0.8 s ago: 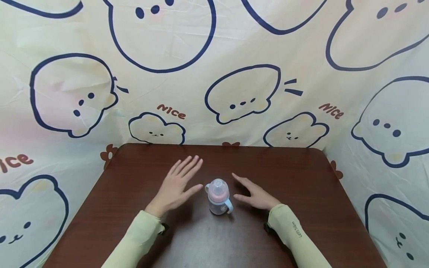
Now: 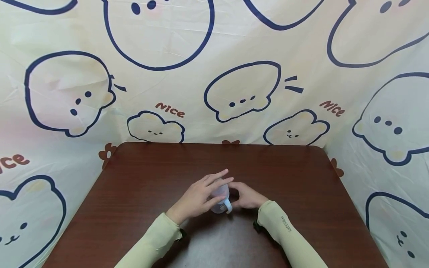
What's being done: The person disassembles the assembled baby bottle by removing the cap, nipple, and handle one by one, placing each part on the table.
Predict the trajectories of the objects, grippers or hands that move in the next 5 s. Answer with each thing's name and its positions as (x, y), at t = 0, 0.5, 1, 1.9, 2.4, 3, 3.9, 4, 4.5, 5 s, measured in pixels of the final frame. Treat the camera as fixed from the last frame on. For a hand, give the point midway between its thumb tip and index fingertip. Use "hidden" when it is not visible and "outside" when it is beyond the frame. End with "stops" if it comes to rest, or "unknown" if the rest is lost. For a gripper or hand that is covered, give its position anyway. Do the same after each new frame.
clear dome bottle cap: (219, 187) (219, 187) (218, 190) (212, 189) (210, 189) (207, 190) (210, 187) stops
baby bottle with blue handles: (220, 205) (220, 205) (222, 204) (230, 194) stops
left hand: (225, 189) (224, 191) (221, 189) (215, 190) (212, 191) (213, 189) (214, 183) stops

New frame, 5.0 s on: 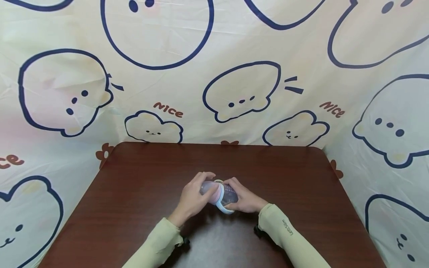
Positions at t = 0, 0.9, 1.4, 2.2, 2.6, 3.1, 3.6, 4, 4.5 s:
left hand: (212, 182) (212, 195) (212, 193) (212, 192) (214, 195) stops

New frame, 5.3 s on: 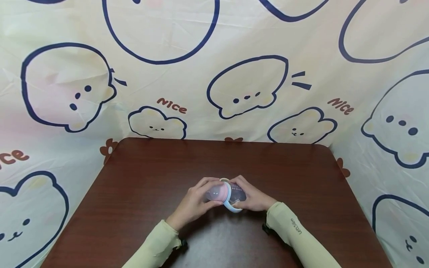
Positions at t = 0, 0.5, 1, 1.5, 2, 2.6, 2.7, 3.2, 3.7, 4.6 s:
clear dome bottle cap: (213, 193) (214, 190) (214, 190) (212, 190) (208, 188) (204, 183) (204, 182) (200, 178) (191, 170) (175, 161)
left hand: (219, 194) (219, 190) (219, 190) (216, 190) (213, 187) (209, 183) (209, 182) (205, 178) (196, 170) (178, 158)

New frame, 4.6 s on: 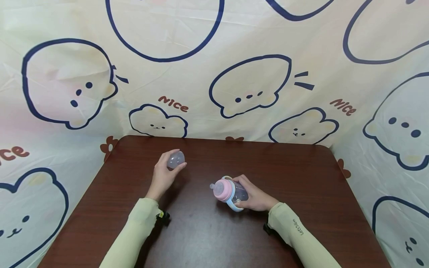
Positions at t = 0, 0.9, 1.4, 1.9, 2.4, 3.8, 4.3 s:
clear dome bottle cap: (176, 159) (169, 156) (167, 154) (169, 153) (168, 153) (166, 156) (166, 157)
left hand: (179, 157) (171, 153) (170, 150) (168, 150) (165, 150) (163, 155) (163, 156)

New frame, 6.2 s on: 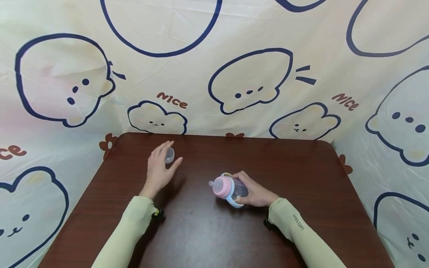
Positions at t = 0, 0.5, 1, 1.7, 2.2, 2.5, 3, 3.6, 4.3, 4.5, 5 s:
left hand: (174, 150) (210, 175) (224, 189) (223, 188) (223, 186) (225, 186) (225, 186) (225, 185) (227, 188) stops

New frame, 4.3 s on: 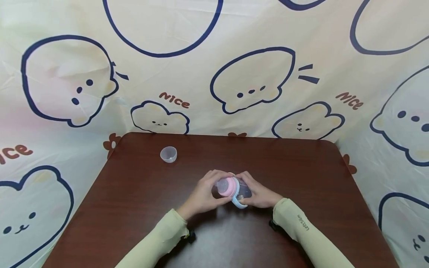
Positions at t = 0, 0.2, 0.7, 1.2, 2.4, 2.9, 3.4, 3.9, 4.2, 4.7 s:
left hand: (229, 187) (229, 187) (231, 186) (231, 187) (230, 177) (231, 182) (226, 182) stops

